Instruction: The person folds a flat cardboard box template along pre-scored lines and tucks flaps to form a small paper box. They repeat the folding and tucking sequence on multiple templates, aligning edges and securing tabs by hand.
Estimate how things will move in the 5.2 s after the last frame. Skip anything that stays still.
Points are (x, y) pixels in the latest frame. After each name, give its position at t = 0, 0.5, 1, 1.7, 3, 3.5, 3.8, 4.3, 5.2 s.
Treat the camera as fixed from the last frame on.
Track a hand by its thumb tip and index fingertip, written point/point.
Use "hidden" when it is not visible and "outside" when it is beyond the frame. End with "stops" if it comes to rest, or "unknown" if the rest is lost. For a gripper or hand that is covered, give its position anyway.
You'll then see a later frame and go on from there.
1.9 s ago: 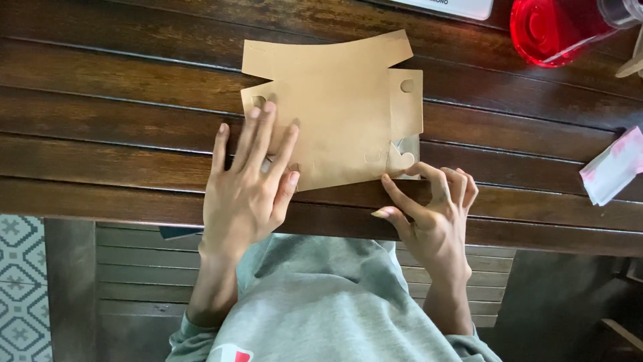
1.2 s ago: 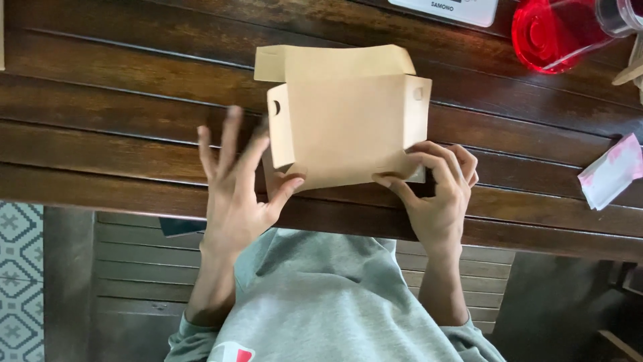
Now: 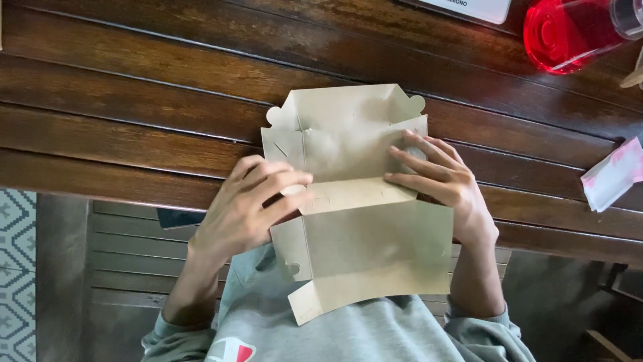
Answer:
brown cardboard box template: (357, 196) (363, 189) (365, 201) (313, 102) (298, 82) (300, 73) (317, 74) (314, 71) (309, 81)
left hand: (290, 191)/(310, 195) (302, 181)/(305, 160) (270, 169)/(274, 152) (265, 141)/(249, 124) (303, 162)/(299, 110) (307, 163)/(300, 108) (319, 170)/(342, 73) (315, 181)/(341, 68) (301, 186)/(331, 72)
right hand: (398, 191)/(390, 181) (426, 183)/(402, 170) (424, 164)/(416, 161) (358, 107)/(376, 90) (316, 211)/(299, 145) (341, 171)/(327, 126) (362, 161)/(344, 117) (324, 233)/(308, 154) (358, 214)/(331, 172)

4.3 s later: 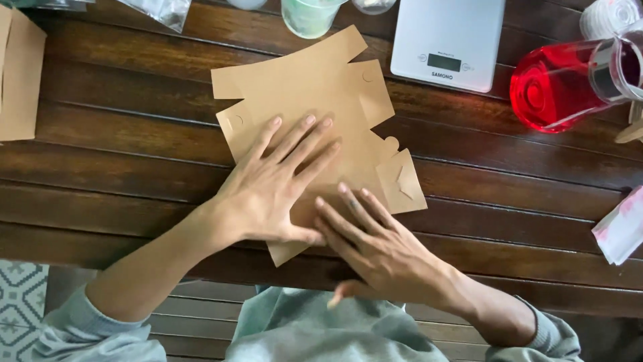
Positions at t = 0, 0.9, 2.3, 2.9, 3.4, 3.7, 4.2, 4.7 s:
left hand: (320, 242)/(341, 140) (307, 247)/(333, 141) (355, 219)/(376, 128) (344, 223)/(378, 132) stops
right hand: (330, 301)/(312, 220) (364, 281)/(336, 237) (380, 226)/(401, 158) (376, 284)/(360, 205) (387, 246)/(387, 174) (405, 214)/(415, 142) (394, 224)/(409, 157) (378, 261)/(394, 183)

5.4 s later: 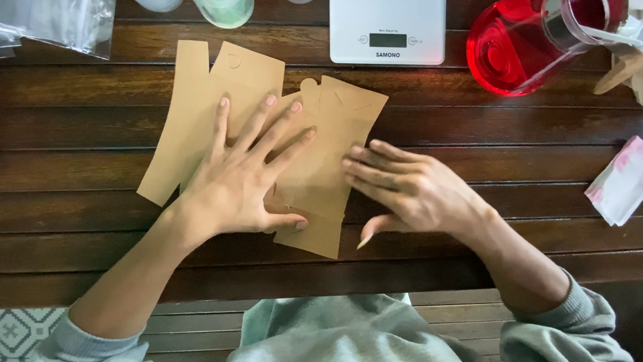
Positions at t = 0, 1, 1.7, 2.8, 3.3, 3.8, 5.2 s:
brown cardboard box template: (266, 146) (272, 152) (277, 173) (331, 179) (275, 282) (242, 223) (239, 201)
left hand: (307, 227)/(316, 129) (209, 105)/(155, 76) (250, 142)/(208, 87) (209, 169)/(134, 48) (84, 357)/(71, 360) (71, 343)/(85, 361) unknown
right hand: (358, 242)/(343, 173) (352, 172)/(382, 97) (350, 181)/(379, 112) (456, 207)/(485, 134) (492, 291)/(471, 272) (398, 281)/(388, 279) (368, 266)/(377, 216)

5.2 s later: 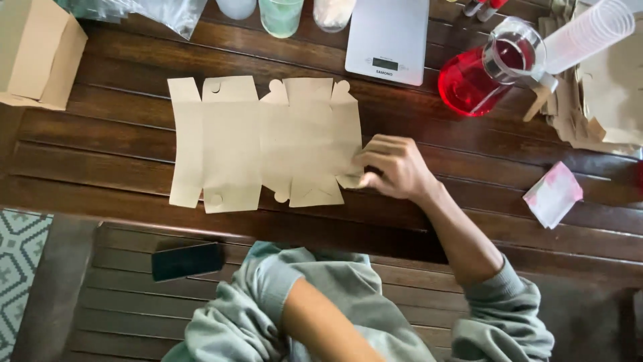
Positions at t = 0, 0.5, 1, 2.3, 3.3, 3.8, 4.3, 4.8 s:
brown cardboard box template: (263, 143) (262, 139) (262, 139) (257, 132) stops
right hand: (355, 188)/(364, 170) (380, 46)/(401, 72) (429, 23)/(424, 37) (350, 165)/(357, 165) (348, 154)/(352, 146) (351, 161)/(346, 156) (348, 168)/(340, 157) (353, 173)/(344, 160)

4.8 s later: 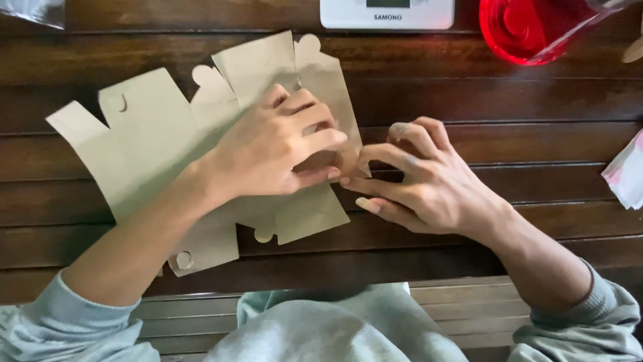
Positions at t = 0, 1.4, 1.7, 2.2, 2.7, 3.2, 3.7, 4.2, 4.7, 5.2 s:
brown cardboard box template: (213, 151) (206, 148) (205, 142) (203, 144) stops
right hand: (360, 204)/(345, 182) (366, 193)/(351, 178) (369, 195)/(354, 177) (372, 195)/(356, 173) (370, 192)/(353, 172) (371, 186)/(351, 172) (352, 205)/(332, 176) (366, 195)/(348, 175) (350, 213)/(335, 180) (363, 203)/(341, 180)

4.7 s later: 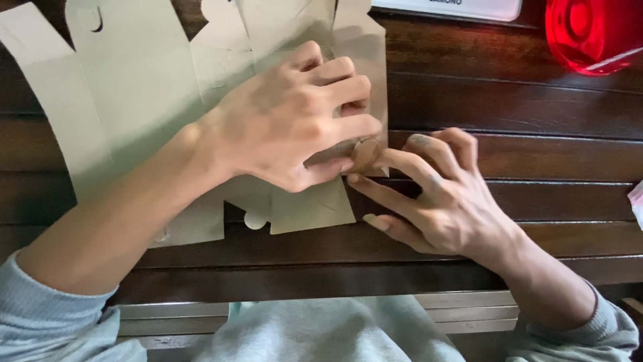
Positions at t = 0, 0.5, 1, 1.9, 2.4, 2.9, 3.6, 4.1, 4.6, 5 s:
brown cardboard box template: (203, 119) (202, 120) (203, 119) (222, 128) (254, 145) (284, 124) (309, 77) (301, 79) stops
left hand: (351, 163)/(365, 128) (352, 166)/(367, 127) (352, 166)/(367, 127) (355, 164)/(369, 137) (382, 172)/(369, 156) (325, 243)/(384, 139) (332, 176)/(383, 108) (337, 155)/(379, 108) (340, 148)/(380, 110) (356, 132)/(383, 78)
right hand: (368, 217)/(355, 178) (386, 209)/(362, 178) (404, 187)/(382, 180) (371, 209)/(389, 147) (387, 212)/(394, 203) (421, 195)/(422, 194) (415, 182)/(424, 159) (375, 221)/(390, 168) (412, 139)/(424, 125) (405, 144)/(417, 117)

